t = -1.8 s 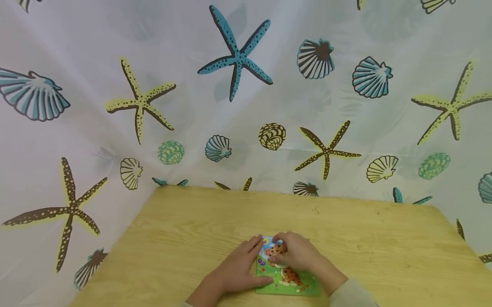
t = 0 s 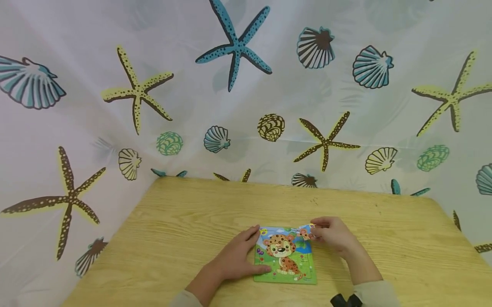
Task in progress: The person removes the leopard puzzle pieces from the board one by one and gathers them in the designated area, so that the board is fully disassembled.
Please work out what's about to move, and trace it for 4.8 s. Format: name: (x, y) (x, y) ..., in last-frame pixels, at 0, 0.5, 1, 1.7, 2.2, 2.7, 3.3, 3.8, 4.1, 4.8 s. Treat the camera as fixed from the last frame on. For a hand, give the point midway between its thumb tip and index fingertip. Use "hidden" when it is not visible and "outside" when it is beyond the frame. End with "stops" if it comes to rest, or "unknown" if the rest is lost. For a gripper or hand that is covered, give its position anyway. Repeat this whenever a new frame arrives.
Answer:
puzzle piece with sun and leopard ear: (306, 231) (321, 236) stops
puzzle piece with spotted leopard forehead: (282, 237) (282, 237) (282, 237) (282, 237) (280, 236) (281, 236) (283, 234) (302, 231) (320, 231) (342, 236)
right hand: (292, 219) (302, 223) (299, 224) (274, 223) (258, 230) (259, 229) (267, 222) (285, 217) (301, 217) (320, 224)

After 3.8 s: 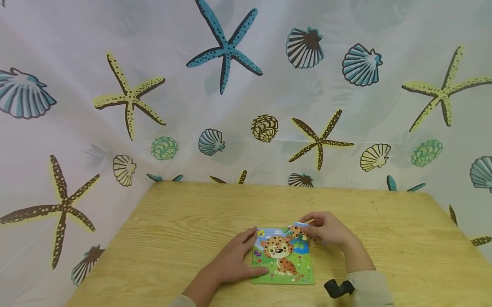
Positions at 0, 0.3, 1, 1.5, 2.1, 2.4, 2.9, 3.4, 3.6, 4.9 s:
puzzle piece with spotted leopard forehead: (299, 230) (317, 230) (339, 234) (338, 237) (341, 237) stops
puzzle piece with blue sky and leaves: (296, 240) (296, 240) (296, 240) (296, 240) (296, 240) (296, 240) (296, 241) (297, 240) (297, 239) (321, 230)
right hand: (282, 218) (298, 216) (317, 223) (318, 226) (294, 221) (278, 228) (273, 236) (275, 233) (273, 234) (303, 214)

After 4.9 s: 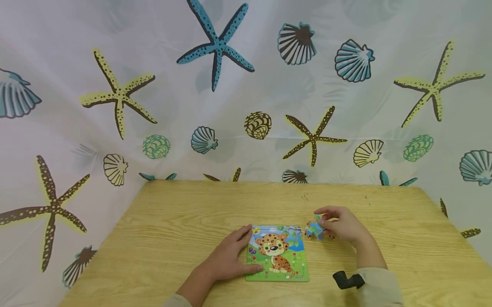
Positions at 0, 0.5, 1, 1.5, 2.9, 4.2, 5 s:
puzzle piece with blue sky and leaves: (315, 226) (341, 223) (357, 227) (358, 232) hidden (361, 233) (361, 233)
right hand: (297, 210) (321, 210) (336, 214) (337, 218) (296, 206) (248, 233) (249, 231)

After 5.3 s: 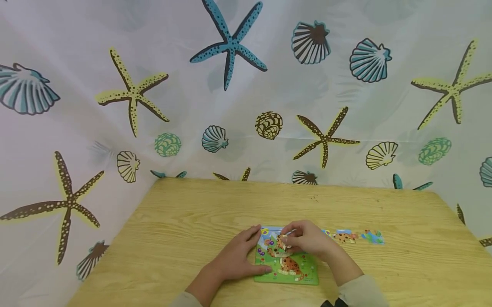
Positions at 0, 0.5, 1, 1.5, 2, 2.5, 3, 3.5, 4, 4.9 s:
puzzle piece with leopard cheek and flowers: (275, 242) (303, 243) (323, 246) (322, 250) (320, 251) hidden hidden hidden hidden hidden
puzzle piece with leopard nose: (283, 253) (283, 253) (283, 253) (283, 253) (283, 253) (283, 253) (283, 253) (282, 250) (287, 250) (312, 251)
right hand: (265, 228) (286, 229) (302, 234) (303, 238) (300, 237) (286, 233) (269, 233) (268, 234) (273, 230) (296, 235)

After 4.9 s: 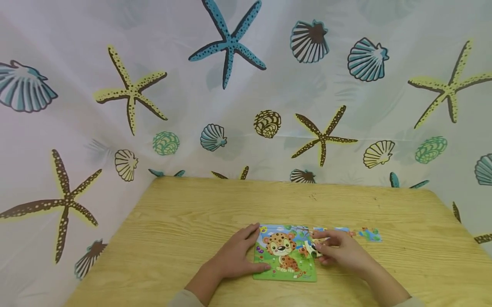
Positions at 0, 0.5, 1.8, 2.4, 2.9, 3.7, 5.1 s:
puzzle piece with leopard nose: (311, 249) (331, 249) (345, 251) (347, 251) stops
puzzle piece with grass and blue water: (300, 249) (300, 249) (300, 249) (300, 249) (300, 249) (301, 249) (346, 230)
right hand: (294, 233) (314, 234) (319, 235) (298, 230) (283, 237) (285, 235) (329, 214)

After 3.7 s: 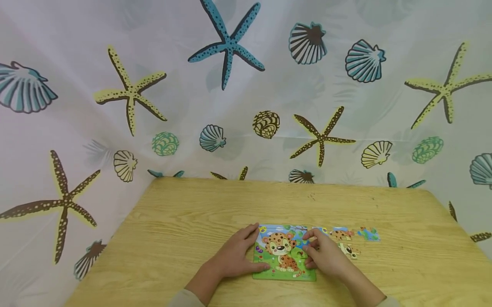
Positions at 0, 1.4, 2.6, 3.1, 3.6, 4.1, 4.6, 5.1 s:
puzzle piece with grass and blue water: (300, 249) (344, 230) (372, 249) (374, 250) stops
right hand: (284, 235) (327, 214) (348, 236) (352, 238) (339, 229) (310, 231) (286, 233) (259, 239)

